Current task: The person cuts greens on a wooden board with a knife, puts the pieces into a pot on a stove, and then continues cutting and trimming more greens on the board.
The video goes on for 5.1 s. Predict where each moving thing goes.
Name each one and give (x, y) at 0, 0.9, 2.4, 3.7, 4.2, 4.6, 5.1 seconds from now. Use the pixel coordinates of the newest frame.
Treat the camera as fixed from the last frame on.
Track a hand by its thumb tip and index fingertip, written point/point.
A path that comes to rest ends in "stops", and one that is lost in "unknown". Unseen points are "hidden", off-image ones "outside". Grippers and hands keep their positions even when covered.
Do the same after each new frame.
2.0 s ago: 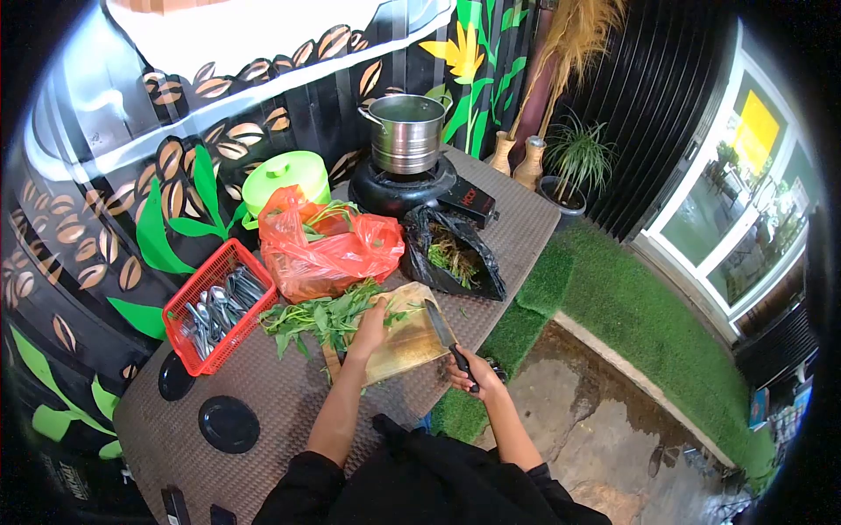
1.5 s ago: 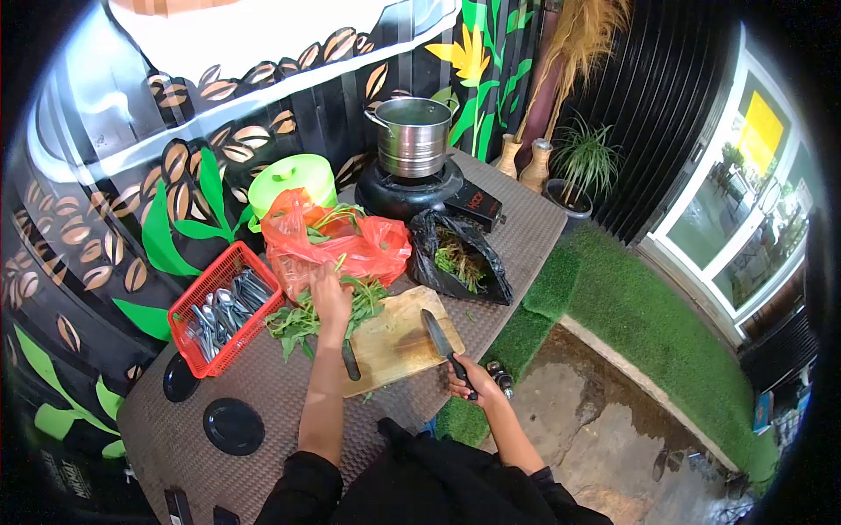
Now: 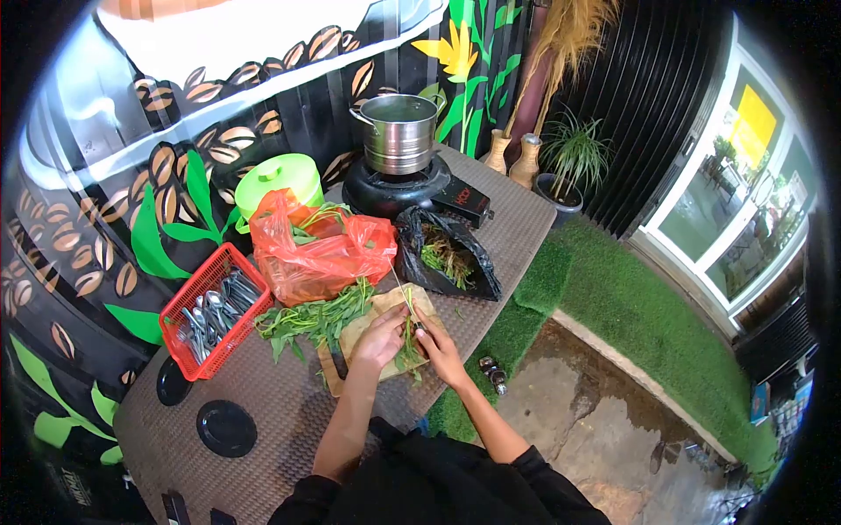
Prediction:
black-handled kitchen knife: (413, 312) (387, 313) (394, 300) (380, 317) (384, 324) (412, 293) (377, 322)
leafy green stalk: (409, 341) (385, 359) (399, 362) (398, 369) (372, 353) (381, 348) (375, 365)
left hand: (401, 309)/(407, 302) (367, 323)/(371, 316) (386, 319)/(386, 315) (382, 320)/(387, 314) (358, 315)/(358, 309) (368, 313)/(365, 307) (373, 308)/(370, 301)
right hand: (417, 330)/(416, 306) (399, 318)/(390, 330) (392, 331)/(392, 337) (398, 336)/(399, 316) (398, 324)/(394, 342) (423, 311)/(428, 316) (401, 338)/(388, 340)

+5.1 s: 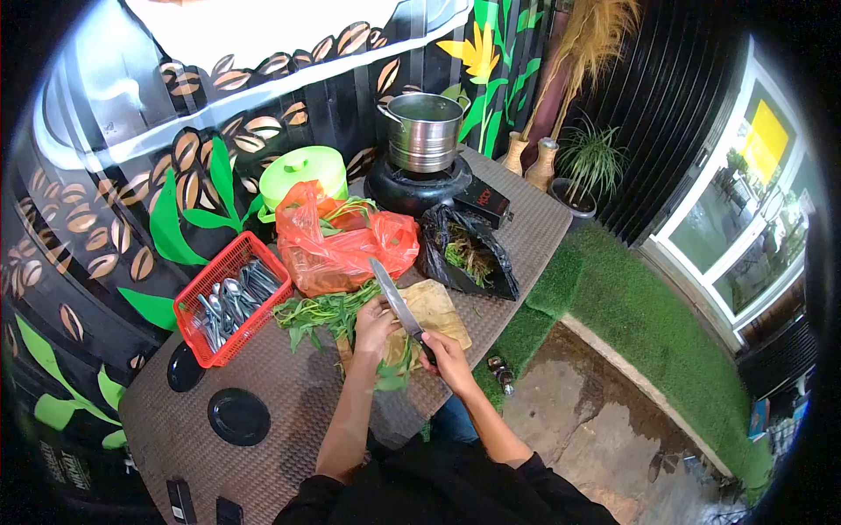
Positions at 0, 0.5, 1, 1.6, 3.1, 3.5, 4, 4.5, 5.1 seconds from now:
black-handled kitchen knife: (405, 315) (422, 314) (420, 306) (411, 316) (412, 308) (419, 319) (413, 314) (410, 313) (419, 321)
leafy green stalk: (398, 357) (410, 351) (416, 351) (418, 365) (417, 336) (415, 349) (404, 339) (408, 343) (417, 332)
left hand: (400, 301)/(396, 295) (406, 303)/(401, 301) (408, 309)/(410, 305) (407, 317)/(405, 309) (406, 306)/(403, 300) (409, 309)/(407, 304) (388, 305)/(379, 300) (389, 301)/(382, 298) (405, 310)/(396, 300)
right hand: (427, 332)/(414, 333) (439, 327)/(425, 335) (438, 327)/(430, 315) (424, 332)/(428, 329) (430, 328)/(424, 316) (430, 328)/(429, 333) (428, 320)/(422, 336) (427, 333)/(419, 329) (426, 335)/(431, 316)

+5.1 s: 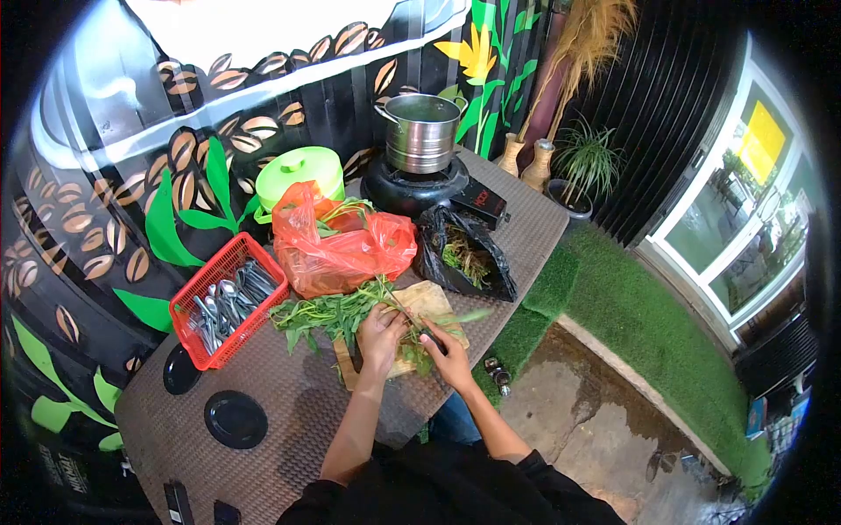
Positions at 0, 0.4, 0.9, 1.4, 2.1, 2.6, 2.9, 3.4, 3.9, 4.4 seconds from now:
black-handled kitchen knife: (417, 323) (403, 317) (410, 317) (414, 302) (417, 326) (401, 319) (411, 306) (411, 325) (452, 294) (416, 321)
leafy green stalk: (415, 333) (412, 338) (396, 330) (410, 325) (413, 330) (407, 340) (407, 339) (402, 319) (404, 324) (410, 329)
left hand: (402, 312)/(394, 302) (396, 313)/(387, 307) (383, 307)/(377, 302) (404, 309)/(402, 305) (402, 315)/(405, 309) (403, 317)/(406, 311) (396, 316)/(397, 316) (379, 303)/(380, 305) (385, 299)/(384, 296) (393, 300)/(391, 296)
right hand: (424, 337)/(429, 317) (414, 335)/(418, 318) (425, 324)/(419, 336) (436, 324)/(431, 322) (425, 336)/(424, 326) (416, 341)/(419, 322) (423, 332)/(425, 318) (429, 330)/(428, 347) (465, 316)/(455, 315) (438, 341)/(428, 332)

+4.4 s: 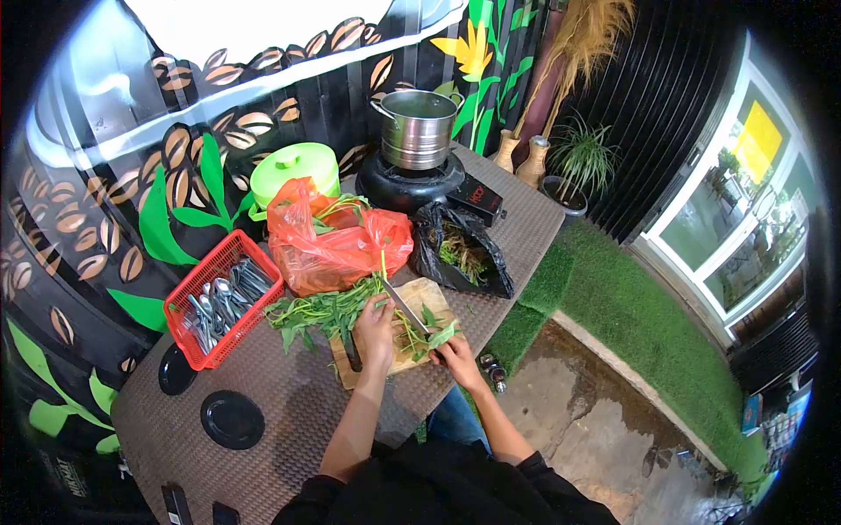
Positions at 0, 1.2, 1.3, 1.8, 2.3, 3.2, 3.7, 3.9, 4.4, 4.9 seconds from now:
black-handled kitchen knife: (414, 319) (397, 315) (406, 310) (415, 325) (409, 311) (408, 315) (409, 301) (408, 309) (437, 300) (421, 307)
leafy green stalk: (407, 327) (399, 324) (391, 322) (404, 321) (407, 328) (410, 332) (402, 326) (400, 319) (411, 322) (413, 325)
left hand: (391, 297)/(388, 294) (385, 313)/(368, 302) (377, 312)/(358, 300) (386, 304)/(368, 288) (402, 305)/(383, 286) (406, 312)/(390, 296) (382, 306)/(361, 288) (380, 305)/(363, 287) (392, 301)/(374, 286) (397, 302)/(380, 287)
right hand: (436, 339)/(426, 330) (407, 330)/(410, 314) (414, 322)/(416, 324) (434, 325)/(435, 343) (431, 330)/(423, 327) (421, 337)/(424, 321) (422, 312)/(414, 309) (423, 317)/(419, 332) (451, 317)/(437, 321) (437, 330)/(427, 321)

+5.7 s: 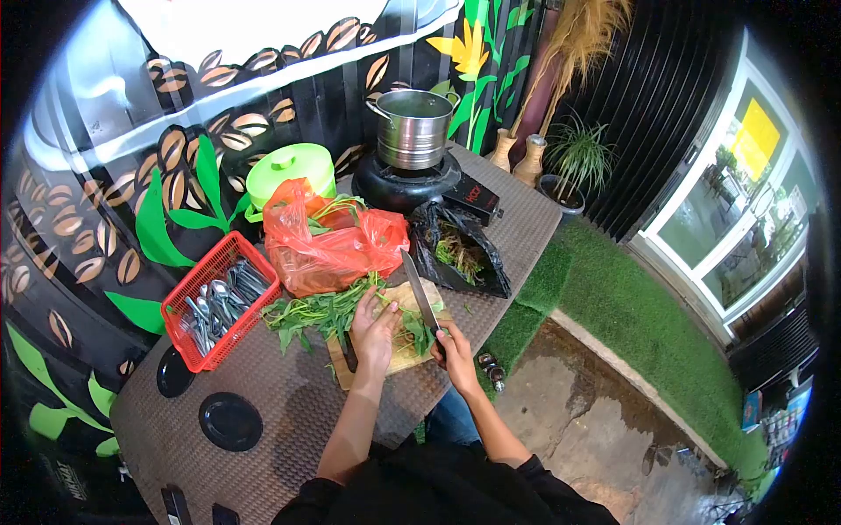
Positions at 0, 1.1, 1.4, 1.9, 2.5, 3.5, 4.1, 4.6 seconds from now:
black-handled kitchen knife: (423, 304) (414, 316) (403, 307) (415, 303) (414, 301) (415, 307) stops
leafy green stalk: (411, 324) (410, 319) (406, 320) (401, 317) (401, 318) (404, 321) (397, 315) (384, 307)
left hand: (394, 302)/(375, 283) (406, 311)/(384, 291) (395, 309)/(374, 288) (393, 306)/(374, 284) (395, 308)/(378, 284) (392, 308)/(377, 291) (392, 310)/(372, 300) (366, 301)/(369, 296)
right hand: (441, 328)/(432, 321) (423, 323)/(427, 316) (420, 317)/(416, 330) (428, 324)/(423, 321) (428, 324)/(419, 314) (425, 319)/(417, 329) (424, 328)/(413, 321) (425, 331)/(417, 318)

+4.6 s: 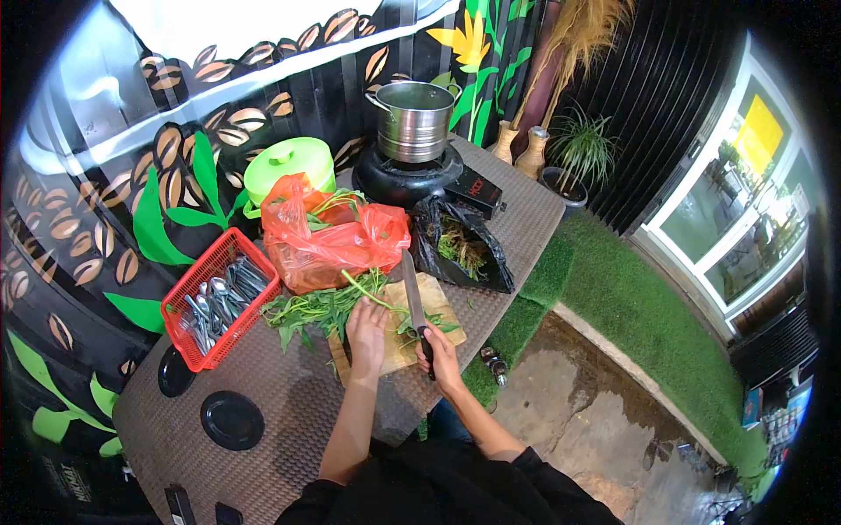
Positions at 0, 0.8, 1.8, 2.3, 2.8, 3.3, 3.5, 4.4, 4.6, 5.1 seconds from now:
black-handled kitchen knife: (417, 310) (428, 293) (430, 296) (431, 300) (431, 305) (428, 305) (431, 305) (442, 306) (440, 309) (436, 310)
leafy green stalk: (385, 304) (414, 317) (423, 319) (423, 322) (425, 325) (424, 326) (424, 326) (435, 327) stops
left hand: (366, 299)/(370, 294) (403, 300)/(401, 292) (420, 308)/(420, 300) (421, 312)/(420, 304) (423, 315)/(422, 308) (424, 316)/(423, 309) (424, 318)/(424, 309) (431, 321)/(435, 312) stops
right hand: (428, 329)/(419, 316) (449, 315)/(435, 301) (454, 317)/(437, 305) (454, 321)/(437, 313) (454, 326)/(438, 316) (451, 328)/(438, 315) (451, 328)/(439, 315) (465, 332)/(451, 315) stops

